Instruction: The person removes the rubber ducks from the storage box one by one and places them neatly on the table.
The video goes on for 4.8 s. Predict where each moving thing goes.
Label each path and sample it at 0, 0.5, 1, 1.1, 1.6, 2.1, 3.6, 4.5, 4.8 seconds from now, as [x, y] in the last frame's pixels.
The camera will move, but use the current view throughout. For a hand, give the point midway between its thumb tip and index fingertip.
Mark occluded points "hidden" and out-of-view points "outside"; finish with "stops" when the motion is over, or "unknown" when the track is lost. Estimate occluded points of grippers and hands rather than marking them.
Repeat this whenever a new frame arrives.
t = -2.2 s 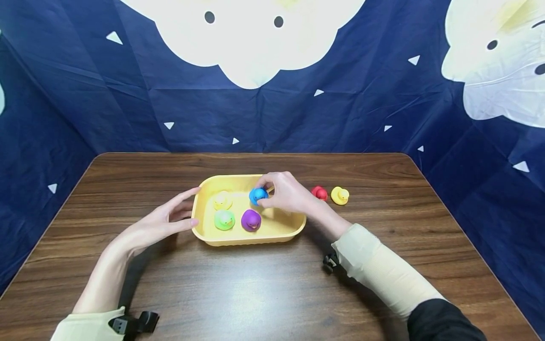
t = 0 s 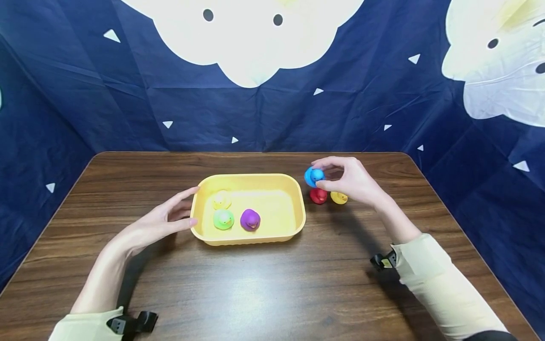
blue rubber duck: [315, 177] [331, 177] [341, 177] [343, 177] [352, 178] [359, 181] [360, 194] stops
right hand: [306, 175] [324, 177] [334, 176] [336, 176] [345, 177] [352, 179] [353, 193] stops

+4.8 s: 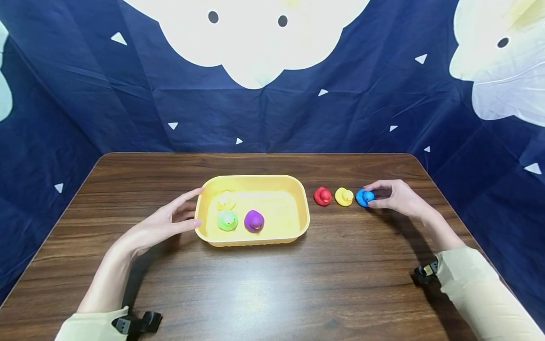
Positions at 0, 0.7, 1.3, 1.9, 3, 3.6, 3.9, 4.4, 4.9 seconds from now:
right hand: [359, 198] [366, 183] [359, 173] [342, 170] [307, 173] [281, 180] [274, 182] [258, 190] [247, 201]

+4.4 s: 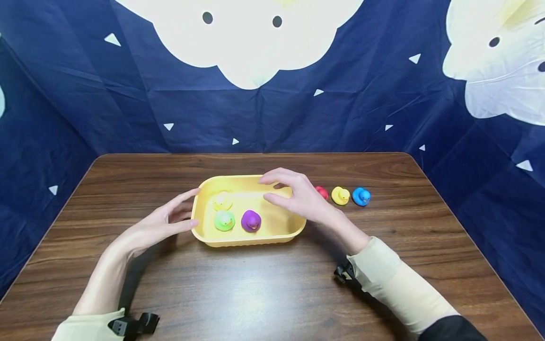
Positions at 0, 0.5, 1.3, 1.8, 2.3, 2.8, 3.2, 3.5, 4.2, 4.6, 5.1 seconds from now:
purple rubber duck: [250, 221] [250, 221] [250, 221] [250, 221] [251, 221] [250, 222] [251, 221] [251, 221] [250, 219] [250, 211] [250, 205]
right hand: [254, 190] [243, 201] [241, 209] [240, 217] [240, 224] [241, 227] [241, 225] [242, 226] [242, 223] [241, 216] [241, 209]

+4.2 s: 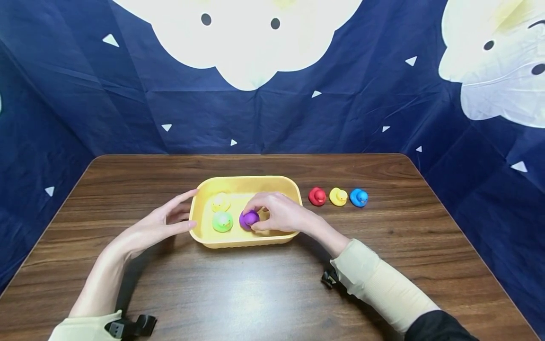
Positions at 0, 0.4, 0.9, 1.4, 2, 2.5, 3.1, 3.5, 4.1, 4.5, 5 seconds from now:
purple rubber duck: [249, 220] [248, 212] [249, 206] [258, 197] [284, 189] [294, 188] [310, 192] [318, 195] [323, 201] [324, 205] [323, 210]
right hand: [240, 224] [239, 217] [239, 210] [249, 201] [276, 193] [287, 191] [304, 193] [313, 197] [317, 203] [317, 206] [316, 211]

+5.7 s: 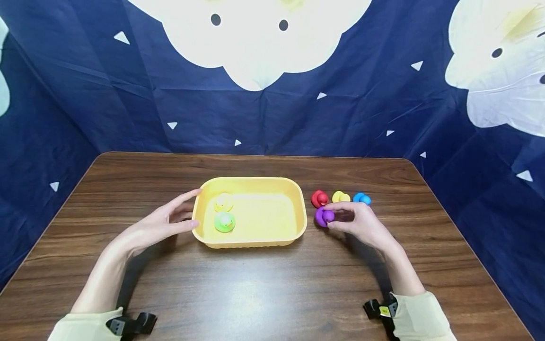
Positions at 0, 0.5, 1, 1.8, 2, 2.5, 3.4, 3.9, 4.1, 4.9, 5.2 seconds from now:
right hand: [318, 218] [316, 219] [315, 220] [315, 220] [316, 220] [324, 210] [306, 174] [290, 174] [286, 174] [257, 179] [246, 182]

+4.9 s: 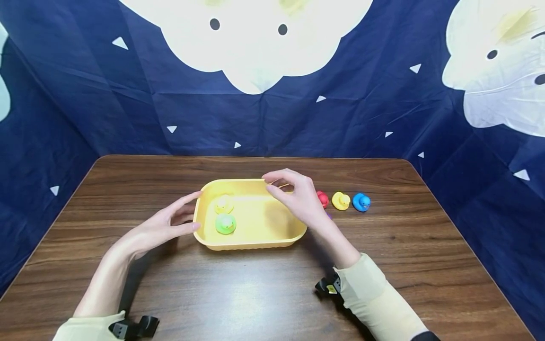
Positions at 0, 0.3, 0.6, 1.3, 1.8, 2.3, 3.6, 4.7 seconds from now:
right hand: [258, 183] [247, 185] [235, 189] [218, 200] [215, 204] [216, 211] [216, 225] [216, 226]

